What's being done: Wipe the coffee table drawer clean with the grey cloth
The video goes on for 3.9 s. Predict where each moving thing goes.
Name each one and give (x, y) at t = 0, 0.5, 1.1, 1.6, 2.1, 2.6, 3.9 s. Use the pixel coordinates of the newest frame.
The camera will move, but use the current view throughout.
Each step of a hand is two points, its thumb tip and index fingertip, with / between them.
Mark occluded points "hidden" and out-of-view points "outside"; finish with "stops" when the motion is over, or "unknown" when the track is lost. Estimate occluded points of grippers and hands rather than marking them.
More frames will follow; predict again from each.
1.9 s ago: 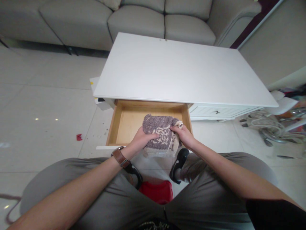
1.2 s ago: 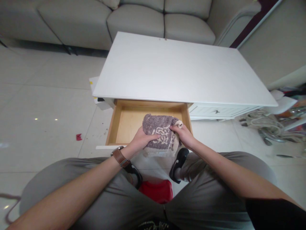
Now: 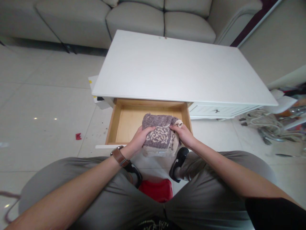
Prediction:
grey patterned cloth: (160, 133) (160, 133) (160, 133) (160, 133) (160, 133) (160, 133) (154, 125)
left hand: (157, 127)/(157, 125) (159, 130)/(157, 123) (161, 131)/(157, 124) (161, 133)/(157, 124) (159, 133)/(156, 124) (160, 133)/(157, 124) (154, 124)/(149, 117)

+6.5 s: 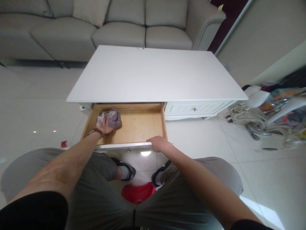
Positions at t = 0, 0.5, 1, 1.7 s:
grey patterned cloth: hidden hidden (110, 110) (158, 111)

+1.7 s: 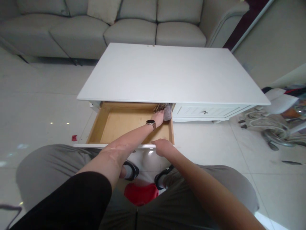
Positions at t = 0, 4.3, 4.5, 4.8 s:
grey patterned cloth: (165, 112) (99, 124) stops
left hand: (164, 117)/(167, 110) (103, 133)/(101, 120) unknown

